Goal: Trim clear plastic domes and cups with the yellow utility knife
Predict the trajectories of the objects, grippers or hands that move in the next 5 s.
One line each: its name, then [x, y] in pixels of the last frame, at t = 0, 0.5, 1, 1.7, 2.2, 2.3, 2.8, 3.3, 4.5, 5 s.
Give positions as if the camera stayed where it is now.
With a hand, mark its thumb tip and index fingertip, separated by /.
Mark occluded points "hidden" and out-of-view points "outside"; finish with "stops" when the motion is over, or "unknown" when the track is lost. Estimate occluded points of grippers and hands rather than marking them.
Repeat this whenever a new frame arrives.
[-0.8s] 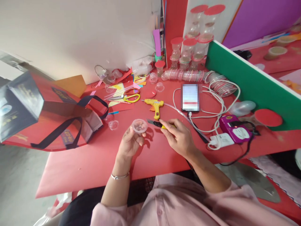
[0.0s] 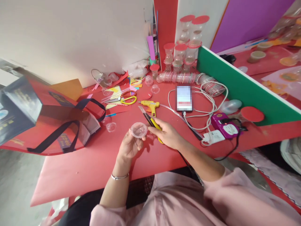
small clear plastic dome cup: [139, 131] [129, 125] [131, 127] [132, 128] [132, 128] [130, 127] [146, 132] [137, 128] [133, 128] [135, 131]
yellow and black utility knife: [153, 124] [152, 125] [152, 124] [154, 123] [156, 120] [154, 124] [158, 127] [161, 125] [155, 126] [156, 123]
left hand: [133, 129]/[141, 125] [128, 129]/[128, 120] [131, 132]/[127, 122] [130, 133]/[130, 123] [126, 130]/[133, 125] [125, 129]/[131, 123] [143, 135]/[143, 128] [132, 129]/[136, 123] [128, 131]/[132, 123] [129, 133]/[136, 128]
right hand: [149, 127]/[146, 116] [153, 128]/[147, 120] [153, 126]/[148, 120] [156, 125]/[149, 120] [157, 123]/[152, 116] [155, 126]/[149, 120] [150, 130]/[149, 120] [153, 129]/[152, 119] [154, 127]/[152, 122] [155, 126]/[153, 119]

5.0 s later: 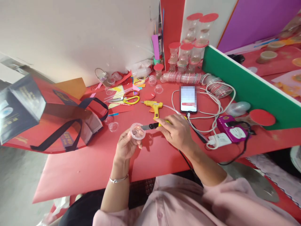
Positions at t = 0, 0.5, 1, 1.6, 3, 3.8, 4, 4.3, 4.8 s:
small clear plastic dome cup: [137, 131] [136, 128] [140, 131] [142, 134] [145, 133] [144, 134] [144, 136] [136, 132] [136, 131]
yellow and black utility knife: [159, 124] [159, 126] [162, 126] [164, 128] [164, 129] [165, 128] [165, 128] [165, 130] [164, 131]
left hand: [131, 134]/[139, 128] [131, 131]/[136, 123] [137, 136]/[142, 127] [137, 137]/[145, 132] [138, 131]/[145, 128] [138, 135]/[145, 130] [138, 134]/[148, 134] [130, 128]/[140, 131] [130, 127]/[143, 128]
right hand: [158, 127]/[156, 120] [156, 129]/[156, 122] [161, 129]/[159, 122] [162, 132]/[161, 124] [163, 132]/[161, 124] [164, 132]/[162, 123] [164, 131]/[162, 123] [163, 131]/[163, 124] [164, 131]/[165, 131]

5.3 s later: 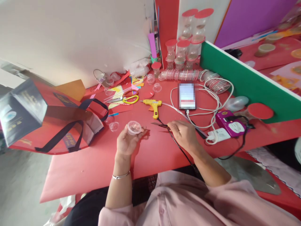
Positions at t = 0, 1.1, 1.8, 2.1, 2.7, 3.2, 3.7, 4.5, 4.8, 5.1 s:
small clear plastic dome cup: [135, 128] [147, 129] [146, 130] [142, 128] [140, 127] [139, 127] [137, 129] [138, 131] stops
yellow and black utility knife: [167, 127] [165, 121] [166, 123] [166, 122] [160, 127] [158, 125] [157, 125] [159, 127] stops
left hand: [128, 125]/[138, 127] [143, 133]/[144, 123] [140, 129]/[143, 123] [137, 127]/[142, 122] [135, 125]/[139, 120] [135, 127]/[139, 122] stops
right hand: [169, 123]/[169, 130] [164, 126]/[166, 114] [167, 124]/[165, 114] [164, 126]/[165, 114] [162, 130]/[156, 122] [157, 128]/[157, 124] [156, 127]/[158, 125] [157, 129]/[160, 128] [157, 130]/[159, 130] [157, 130]/[158, 131]

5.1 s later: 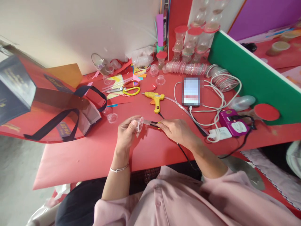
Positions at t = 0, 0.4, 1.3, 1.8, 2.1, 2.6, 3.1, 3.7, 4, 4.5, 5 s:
right hand: [159, 125]/[159, 125] [158, 125]/[160, 131] [161, 123]/[161, 121] [160, 125]/[160, 125] [161, 123]/[161, 120] [160, 125]/[161, 123] [162, 123]/[162, 119] [163, 123]/[162, 118] [162, 123]/[162, 118] [161, 125]/[161, 120] [160, 126]/[159, 125]

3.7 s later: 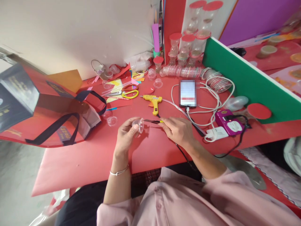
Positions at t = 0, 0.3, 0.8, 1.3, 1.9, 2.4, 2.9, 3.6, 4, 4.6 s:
small clear plastic dome cup: [140, 126] [139, 126] [139, 126] [139, 126] [137, 122] [141, 121] [142, 121] [144, 122] [139, 119] [134, 119]
yellow and black utility knife: [161, 122] [161, 123] [160, 124] [159, 127] [164, 121] [161, 109] [147, 111] [149, 113] [158, 107] [158, 122]
left hand: [138, 125]/[139, 119] [138, 125]/[139, 119] [137, 124]/[138, 119] [138, 124]/[138, 118] [135, 124]/[137, 116] [141, 124]/[140, 116] [145, 124]/[141, 117] [147, 126]/[142, 117] [136, 121]/[137, 114] [135, 123]/[131, 114]
right hand: [161, 124]/[160, 119] [160, 125]/[160, 120] [159, 126]/[159, 122] [158, 127]/[157, 126] [159, 125]/[162, 127] [155, 119]/[155, 115] [144, 118]/[146, 115] [146, 118]/[149, 116] [150, 115]/[153, 110] [160, 124]/[154, 116]

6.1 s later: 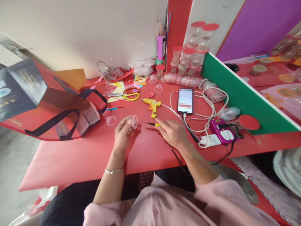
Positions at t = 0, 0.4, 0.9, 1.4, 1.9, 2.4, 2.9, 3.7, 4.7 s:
yellow and black utility knife: [157, 124] [157, 124] [157, 125] [157, 126] [157, 125] [156, 125] [156, 124] [161, 120] [155, 126]
left hand: [131, 120]/[134, 117] [134, 122]/[136, 116] [135, 124]/[136, 116] [135, 123]/[136, 117] [134, 123]/[134, 116] [136, 124]/[135, 116] [134, 122]/[138, 120] [140, 126]/[137, 118] [133, 125]/[130, 118]
right hand: [157, 127]/[155, 118] [157, 126]/[157, 120] [157, 127]/[157, 124] [156, 127]/[156, 126] [157, 127]/[156, 122] [155, 129]/[155, 120] [156, 129]/[156, 119] [160, 124]/[162, 116] [155, 129]/[154, 121]

